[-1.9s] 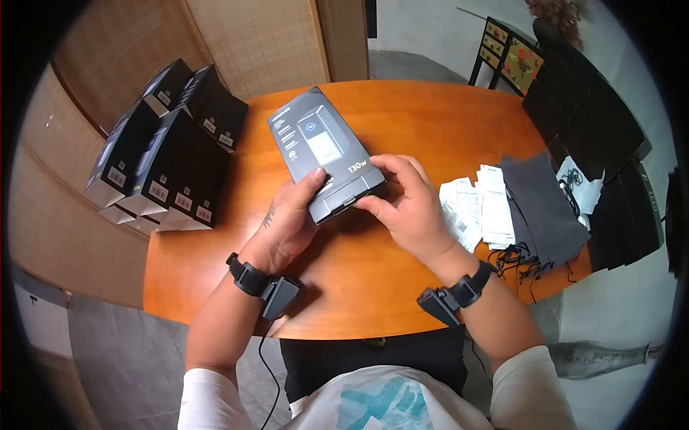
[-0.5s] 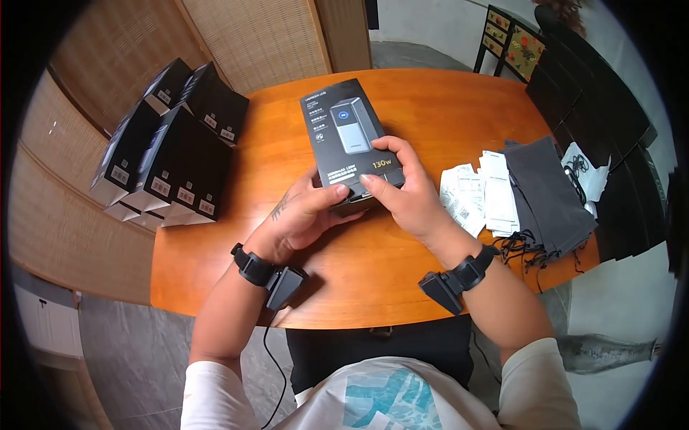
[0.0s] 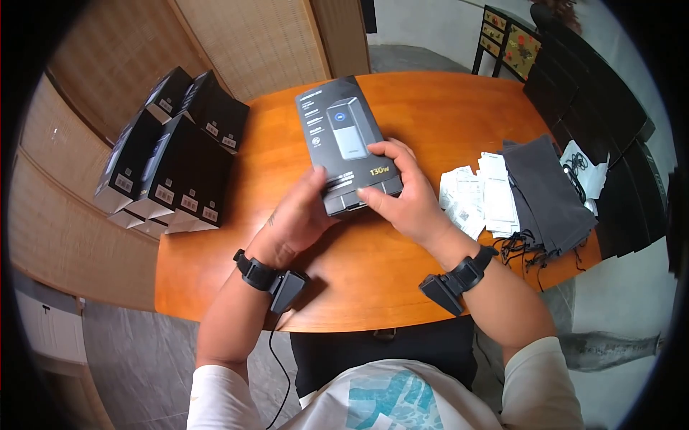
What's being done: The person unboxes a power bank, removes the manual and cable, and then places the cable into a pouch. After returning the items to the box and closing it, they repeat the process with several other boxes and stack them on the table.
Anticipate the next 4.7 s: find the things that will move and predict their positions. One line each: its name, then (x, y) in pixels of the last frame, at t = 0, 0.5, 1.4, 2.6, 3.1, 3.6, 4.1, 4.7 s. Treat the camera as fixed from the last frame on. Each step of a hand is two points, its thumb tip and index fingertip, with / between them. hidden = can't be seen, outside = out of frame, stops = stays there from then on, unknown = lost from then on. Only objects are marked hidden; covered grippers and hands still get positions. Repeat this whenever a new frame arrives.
black 130W power bank retail box: (347, 143) (333, 150) (376, 180) (325, 86) (309, 90) stops
black inner box with robot drawing: (605, 81) (605, 81) (605, 81) (605, 81) (605, 81) (605, 81) (615, 91) (510, 85)
left hand: (324, 168)/(349, 161) (318, 162)/(340, 160) (363, 204)/(364, 176) (323, 119)/(320, 84) (340, 190)/(343, 179) (311, 179)/(315, 176) (316, 186)/(319, 184) (321, 182)/(316, 154)
right hand: (360, 197)/(370, 149) (355, 209)/(354, 159) (397, 143)/(414, 117) (353, 207)/(356, 183) (351, 239)/(348, 224) (352, 238)/(350, 222) unknown

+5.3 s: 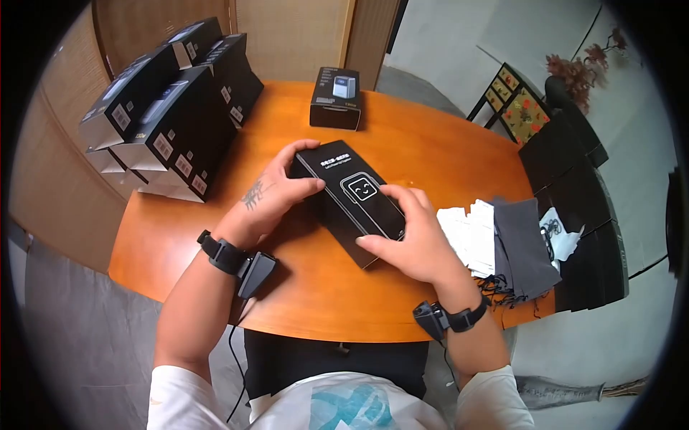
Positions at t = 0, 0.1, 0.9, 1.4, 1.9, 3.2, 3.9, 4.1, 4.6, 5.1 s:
black inner box with robot drawing: (353, 201) (353, 205) (350, 214) (348, 241) (351, 240) stops
small white paper card: hidden hidden hidden hidden hidden (455, 249) (448, 249) (447, 247) (456, 252) (350, 237)
left hand: (320, 183)/(320, 147) (321, 183)/(322, 145) (323, 175)/(317, 152) (320, 163)/(334, 173) (317, 161)/(331, 166) (309, 205)/(315, 182) (315, 190)/(318, 185) stops
right hand: (363, 243)/(388, 191) (369, 244)/(386, 194) (403, 218)/(392, 182) (355, 267)/(356, 242) (386, 238)/(398, 233) (450, 253)/(461, 238) (454, 261)/(450, 236) (455, 257)/(448, 233) (463, 227)/(457, 211) (362, 212)/(359, 207)

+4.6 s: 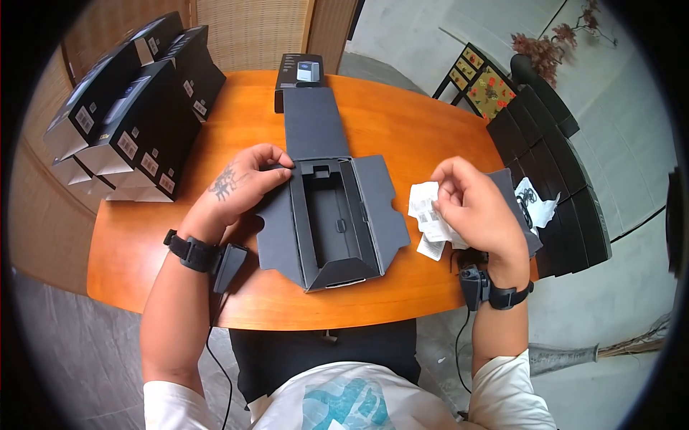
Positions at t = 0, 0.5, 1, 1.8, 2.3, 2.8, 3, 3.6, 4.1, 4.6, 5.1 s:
black inner box with robot drawing: (333, 223) (333, 224) (334, 223) (336, 222) (331, 222) (340, 223) (342, 222) (343, 224) (339, 223) (342, 243) (342, 243)
small white paper card: (437, 224) (327, 219) (329, 226) (329, 226) hidden hidden hidden hidden hidden hidden hidden
white folded manual: (467, 195) (467, 195) (461, 209) (470, 172) (338, 205) (348, 224) (346, 235) stops
coiled black cable: hidden hidden hidden hidden hidden (545, 215) (541, 214) (532, 212) (527, 229) (539, 165) (318, 141)
gray drawstring pouch: (515, 210) (515, 210) (515, 210) (515, 210) (515, 210) (515, 210) (515, 210) (515, 210) (530, 220) (481, 168) (327, 187)
left hand: (288, 174)/(290, 170) (290, 173)/(291, 169) (290, 175)/(291, 170) (291, 174)/(291, 170) (291, 174)/(292, 170) (288, 176)/(289, 171) (288, 175)/(289, 170) (288, 175)/(289, 170) (286, 174)/(287, 169) (285, 161)/(281, 136) (305, 184)/(312, 153)
right hand: (442, 199)/(435, 183) (337, 193)/(333, 189) (458, 185)/(457, 177) (498, 182)/(496, 176) (351, 254)/(349, 252) (377, 264)/(375, 258) (498, 209)/(499, 200) (531, 223)/(535, 219) (526, 243)/(533, 239) (509, 170)/(514, 156) (343, 151)/(327, 133)

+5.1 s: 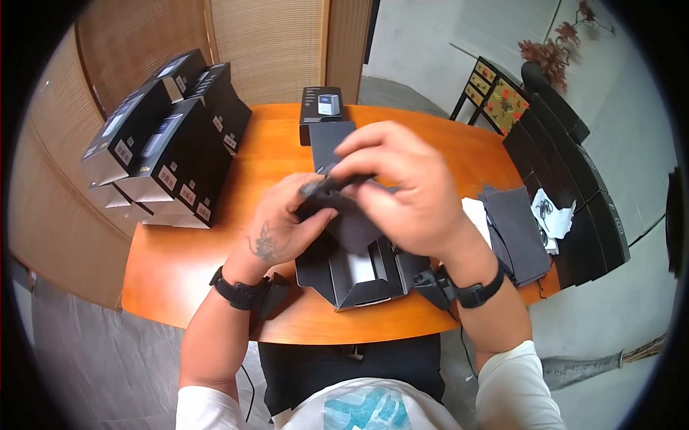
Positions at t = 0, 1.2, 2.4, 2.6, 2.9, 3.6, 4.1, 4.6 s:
gray drawstring pouch: (350, 215) (382, 195) (434, 170) (436, 167) (399, 154) (365, 202) (353, 221) (373, 193)
left hand: (331, 213)/(335, 187) (388, 168)/(385, 160) (469, 128)/(464, 123) (465, 119)/(459, 114) (427, 95)/(426, 101) (345, 164)/(352, 152) (337, 218)/(336, 213) (360, 197)/(350, 161)
right hand: (359, 187)/(345, 173) (411, 205)/(419, 192) (481, 182)/(476, 153) (494, 181)/(487, 154) (412, 191)/(403, 173) (404, 201)/(386, 175) (393, 209)/(385, 215) (398, 199)/(405, 150)

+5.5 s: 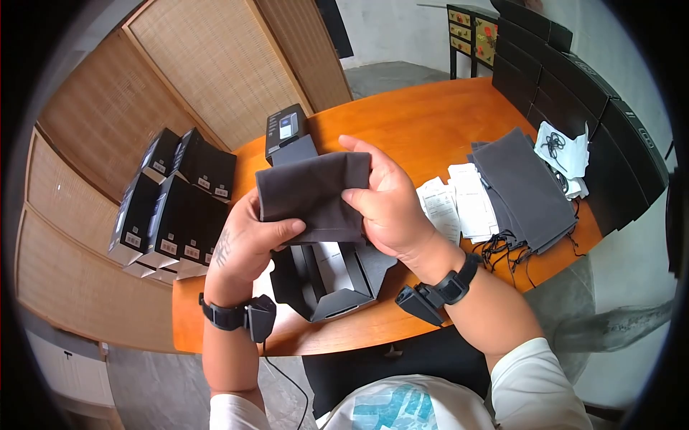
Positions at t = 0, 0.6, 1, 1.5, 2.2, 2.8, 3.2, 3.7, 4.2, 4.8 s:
black inner box with robot drawing: (332, 271) (332, 271) (332, 271) (332, 271) (308, 265) (319, 262) (318, 264) (316, 264) (310, 262) (310, 265)
gray drawstring pouch: (314, 199) (320, 197) (276, 204) (322, 229) (320, 264) (334, 262) hidden hidden hidden hidden
left hand: (302, 223)/(296, 188) (331, 217)/(306, 189) (288, 200)/(274, 176) (270, 205)/(264, 186) (278, 225)/(275, 215) (307, 243)/(303, 231) (299, 229)/(277, 201) (285, 233)/(302, 232) (297, 226)/(301, 229) (305, 244)/(303, 231)
right hand: (340, 190)/(338, 142) (328, 220)/(334, 157) (321, 243)/(295, 197) (328, 238)/(316, 206) (322, 271)/(328, 261) (362, 212)/(369, 192) (326, 270)/(328, 255) (372, 226)/(377, 223) (339, 312)/(307, 278) (319, 319)/(304, 257)

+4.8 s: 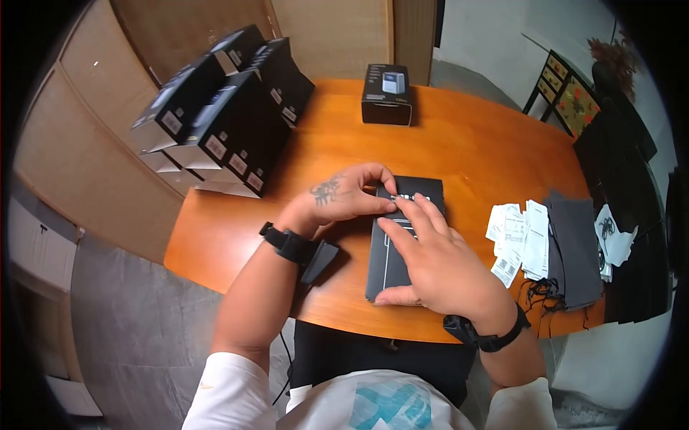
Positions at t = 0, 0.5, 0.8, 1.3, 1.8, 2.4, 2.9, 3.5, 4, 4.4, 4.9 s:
black inner box with robot drawing: (404, 239) (400, 238) (398, 232) (396, 229) (425, 199) (425, 171) (418, 189) (404, 205) (404, 169) (405, 168) (440, 197)
black printed box sleeve with barcode: (178, 102) (178, 102) (186, 100) (223, 33) (318, 102) (324, 99) (338, 104) (331, 111) (314, 93) (308, 92) (354, 108)
left hand: (391, 211)/(393, 196) (340, 203)/(331, 191) (173, 91)/(159, 75) (197, 53)/(174, 28) (316, 119)/(312, 113) (339, 107)/(333, 113) (355, 121)/(333, 120) (353, 135)/(318, 133) (318, 121)/(317, 110) (313, 121)/(313, 107) (395, 157)/(347, 120)
right hand: (381, 299)/(391, 226) (403, 309)/(416, 238) (395, 300)/(410, 232) (405, 298)/(407, 228) (444, 245)/(453, 177) (426, 236)/(444, 173) (420, 239)/(440, 177) (407, 238)/(425, 187) (435, 220)/(419, 166) (440, 219)/(418, 168) (444, 211)/(455, 151)

